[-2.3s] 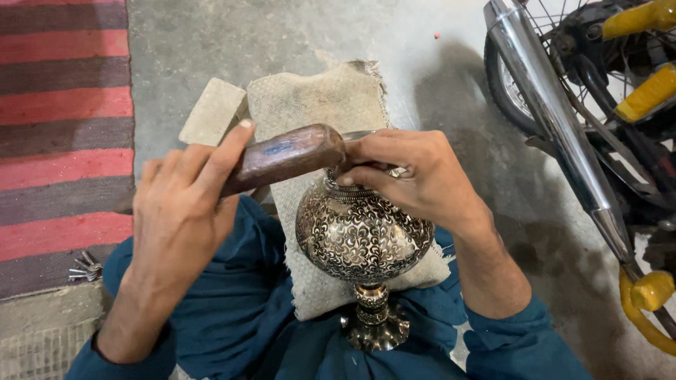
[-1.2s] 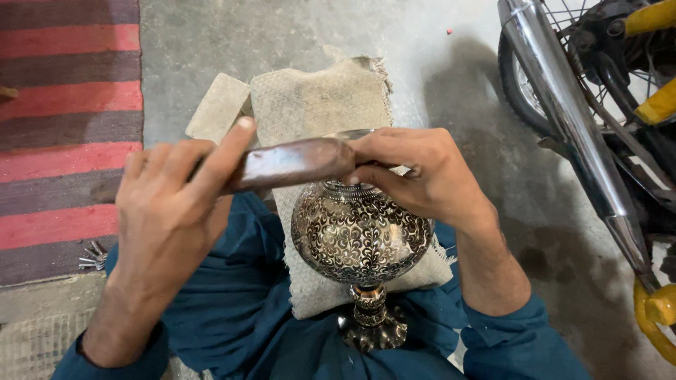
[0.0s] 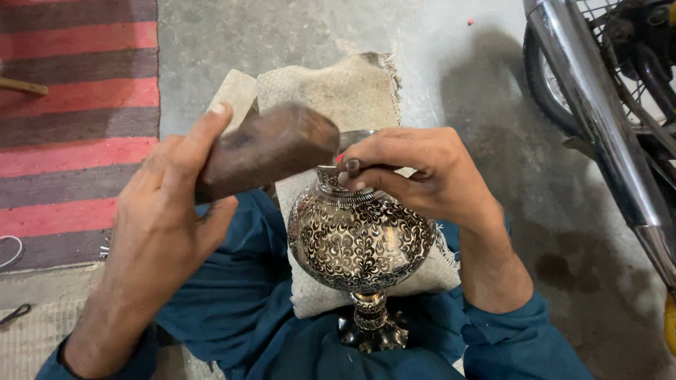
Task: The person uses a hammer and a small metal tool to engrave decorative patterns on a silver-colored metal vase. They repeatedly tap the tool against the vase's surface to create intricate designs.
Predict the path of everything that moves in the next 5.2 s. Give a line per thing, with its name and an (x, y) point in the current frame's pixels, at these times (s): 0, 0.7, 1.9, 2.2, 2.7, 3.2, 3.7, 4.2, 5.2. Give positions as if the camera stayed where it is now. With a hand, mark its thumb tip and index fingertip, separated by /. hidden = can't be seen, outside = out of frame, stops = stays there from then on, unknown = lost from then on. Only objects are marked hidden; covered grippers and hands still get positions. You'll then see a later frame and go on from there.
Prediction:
dark wooden mallet stick: (254, 158) (258, 157) (266, 162) (279, 151) (290, 139) (277, 147) (286, 141) (301, 138) (246, 231)
small metal engraving chisel: (352, 168) (359, 170) hidden hidden (386, 161) hidden hidden hidden (456, 144)
left hand: (226, 186)/(233, 121) (224, 172)/(256, 115) (240, 178)/(275, 105) (241, 173)/(271, 92) (246, 168)/(279, 86) (253, 165)/(299, 86) (255, 159)/(312, 85) (268, 152)/(327, 73) (275, 256)/(264, 215)
right hand: (355, 182)/(346, 163) (363, 179)/(357, 159) (377, 179)/(370, 159) (384, 176)/(378, 161) (384, 177)/(379, 163) (390, 174)/(386, 157) (396, 173)/(390, 155) (400, 169)/(396, 154) (457, 151)/(457, 134)

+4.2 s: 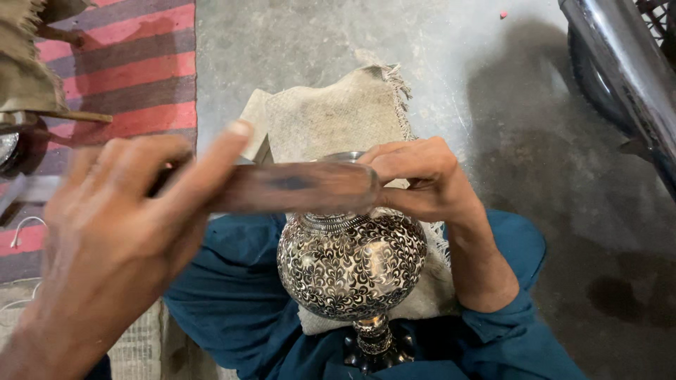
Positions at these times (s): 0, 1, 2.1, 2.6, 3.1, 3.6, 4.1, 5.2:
dark wooden mallet stick: (232, 188) (234, 258) (199, 219) (194, 217) (185, 208) (169, 218) (176, 216) (181, 217)
small metal engraving chisel: hidden (444, 168) (246, 208) (244, 209) (247, 209) (248, 207) (247, 209) (264, 217)
left hand: (209, 200)/(244, 127) (261, 283)/(253, 241) (221, 256)/(205, 224) (192, 252)/(167, 202) (186, 248)/(154, 183) (175, 233)/(145, 189) (181, 233)/(151, 185) (183, 229)/(153, 183)
right hand: (364, 204)/(356, 189) (444, 177)/(447, 156) (257, 224)/(244, 193) (253, 229)/(240, 198) (257, 227)/(244, 201) (258, 227)/(245, 201) (257, 228)/(245, 198) (272, 228)/(257, 202)

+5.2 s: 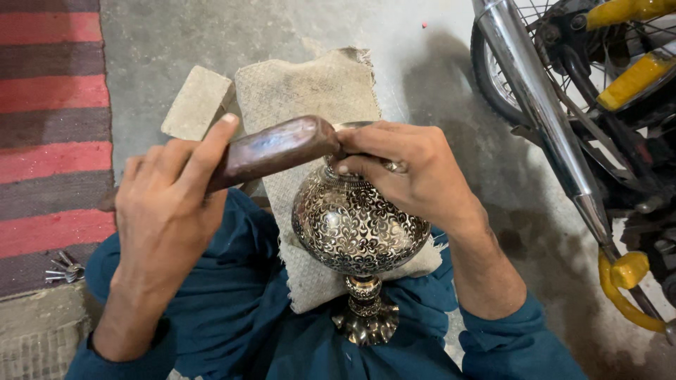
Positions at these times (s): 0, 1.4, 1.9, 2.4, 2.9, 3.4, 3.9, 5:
dark wooden mallet stick: (238, 161) (238, 157) (244, 150) (260, 159) (272, 156) (281, 139) (283, 157) (313, 144)
small metal engraving chisel: (338, 154) (352, 153) (356, 152) (364, 150) (372, 149) (375, 149) hidden (396, 150)
left hand: (225, 181)/(225, 117) (228, 179)/(234, 117) (230, 180)/(255, 116) (238, 184)/(260, 116) (247, 180)/(264, 109) (252, 175)/(269, 105) (257, 181)/(276, 104) (284, 176)/(304, 88)
right hand: (344, 165)/(334, 139) (356, 166)/(350, 143) (361, 165)/(356, 148) (367, 163)/(362, 146) (374, 164)/(369, 143) (377, 164)/(373, 143) (383, 165)/(378, 147) (395, 162)/(394, 142)

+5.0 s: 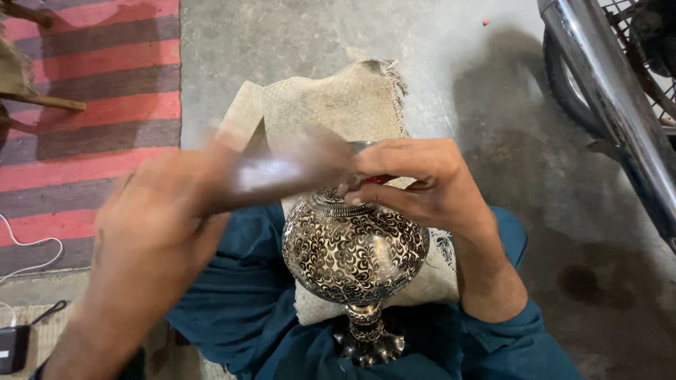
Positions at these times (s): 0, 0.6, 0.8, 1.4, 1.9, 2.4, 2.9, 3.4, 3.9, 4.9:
dark wooden mallet stick: (243, 179) (253, 179) (252, 183) (250, 173) (250, 167) (276, 166) (284, 156) (227, 164) (232, 263) (219, 232)
small metal engraving chisel: (354, 184) hidden hidden hidden (372, 178) (379, 176) (386, 174) (440, 146) (424, 151) (268, 197)
left hand: (222, 208)/(215, 129) (216, 199)/(239, 131) (216, 189)/(245, 128) (218, 192)/(260, 125) (223, 182)/(263, 113) (227, 189)/(269, 115) (237, 189)/(265, 104) (205, 218)/(197, 148) (269, 304)/(248, 244) (257, 253)/(239, 231)
right hand: (354, 195)/(349, 175) (365, 195)/(358, 174) (362, 194)/(356, 177) (368, 194)/(364, 179) (377, 190)/(371, 178) (380, 191)/(376, 178) (384, 192)/(378, 175) (441, 148)/(439, 131) (439, 148)/(435, 139) (278, 216)/(266, 185)

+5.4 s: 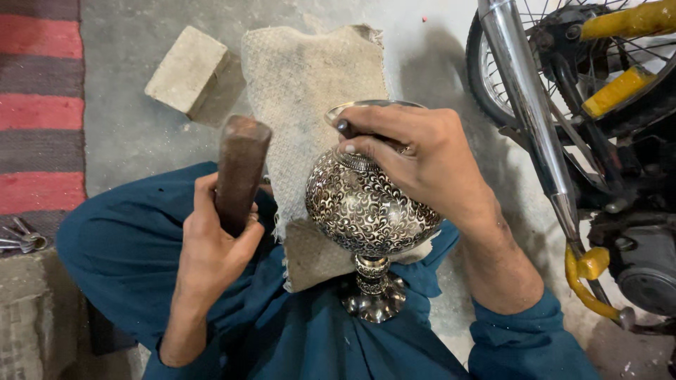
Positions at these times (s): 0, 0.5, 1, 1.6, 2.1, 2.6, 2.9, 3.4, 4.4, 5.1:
dark wooden mallet stick: (239, 179) (254, 166) (253, 137) (255, 145) (247, 122) (257, 147) (258, 140) (249, 124) (267, 145) (280, 136)
small metal engraving chisel: (343, 129) (343, 129) (344, 127) (344, 130) (344, 129) (346, 129) (348, 128) (355, 131) hidden (375, 131)
left hand: (256, 216)/(230, 179) (250, 206)/(229, 159) (245, 183)/(218, 108) (240, 174)/(231, 109) (239, 174)/(222, 102) (244, 174)/(228, 107) (241, 171)/(235, 105) (243, 173)/(232, 105) (248, 157)/(265, 101) (257, 162)/(263, 95)
right hand: (352, 143)/(345, 113) (352, 143)/(344, 113) (354, 145)/(345, 112) (353, 147)/(345, 118) (351, 146)/(344, 118) (357, 146)/(347, 115) (359, 146)/(351, 117) (363, 146)/(355, 120) (374, 148)/(369, 124) (382, 146)/(374, 122)

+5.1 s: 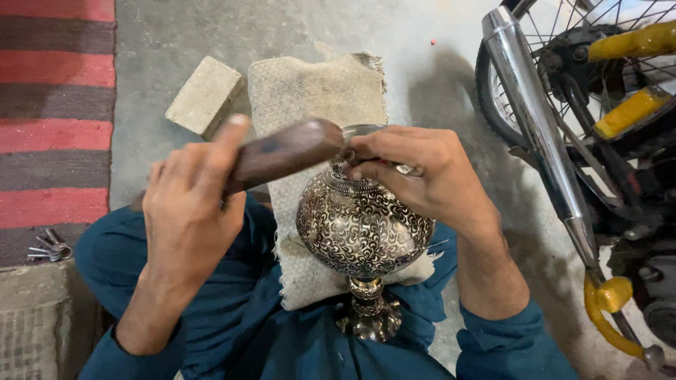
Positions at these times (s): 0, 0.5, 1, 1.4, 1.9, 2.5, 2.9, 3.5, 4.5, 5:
dark wooden mallet stick: (259, 161) (261, 153) (270, 168) (275, 157) (282, 166) (292, 158) (285, 159) (299, 153) (320, 141) (337, 133)
small metal engraving chisel: (348, 157) (357, 158) (362, 158) (365, 159) (374, 159) (385, 159) (386, 158) hidden (405, 154) (407, 153)
left hand: (240, 186)/(238, 126) (243, 188)/(247, 126) (248, 191)/(254, 128) (252, 185)/(259, 121) (256, 178)/(286, 119) (260, 171)/(294, 109) (269, 174)/(289, 110) (272, 170)/(309, 105) (287, 169)/(325, 97) (300, 167)/(334, 87)
right hand: (356, 172)/(346, 149) (361, 171)/(353, 146) (367, 173)/(361, 150) (371, 172)/(364, 152) (377, 175)/(374, 150) (387, 169)/(384, 147) (390, 167)/(387, 148) (396, 168)/(393, 149) (404, 166)/(401, 148) (408, 162)/(403, 146)

